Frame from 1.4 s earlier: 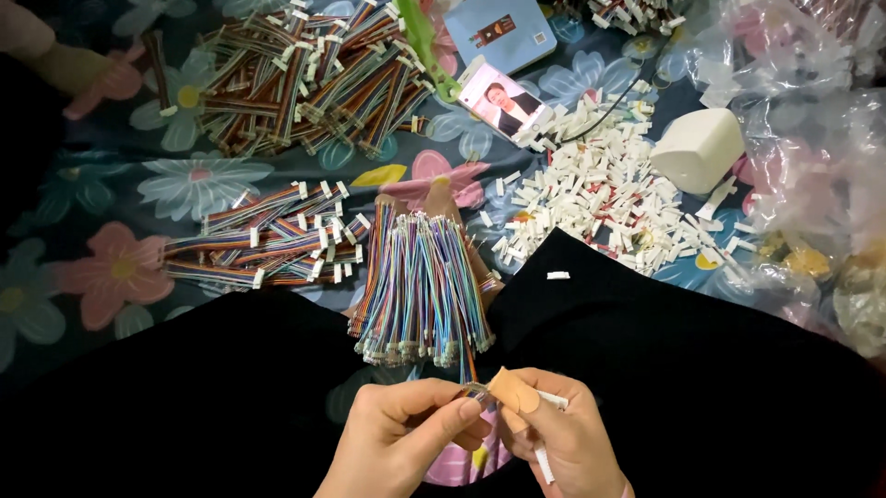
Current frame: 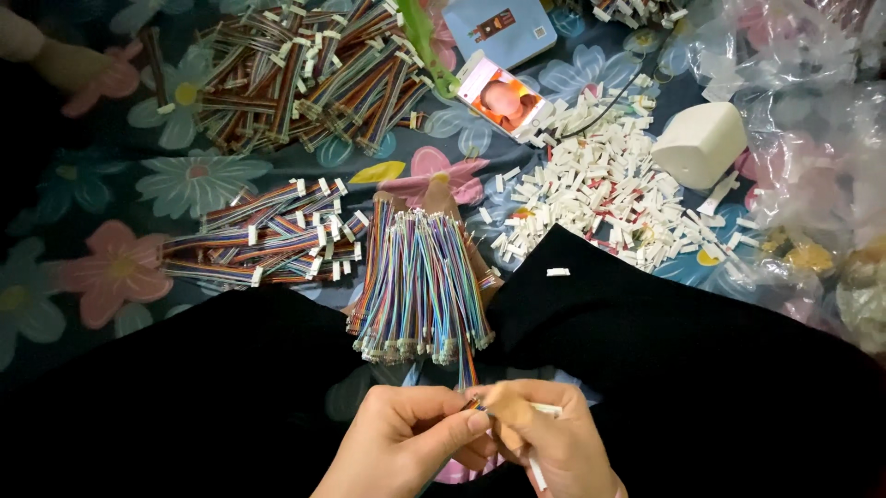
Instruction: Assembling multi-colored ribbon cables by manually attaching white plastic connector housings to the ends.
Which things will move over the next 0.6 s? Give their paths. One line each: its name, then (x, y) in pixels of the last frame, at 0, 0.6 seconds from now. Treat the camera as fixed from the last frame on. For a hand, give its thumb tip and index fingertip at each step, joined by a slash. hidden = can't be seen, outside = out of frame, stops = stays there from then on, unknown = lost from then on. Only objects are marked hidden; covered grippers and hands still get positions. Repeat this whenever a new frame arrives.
handful of white connector housings: (539, 437) (515, 417)
left hand: (478, 422)/(488, 440) (451, 400)/(465, 414)
right hand: (506, 396)/(475, 397) (517, 382)/(474, 351)

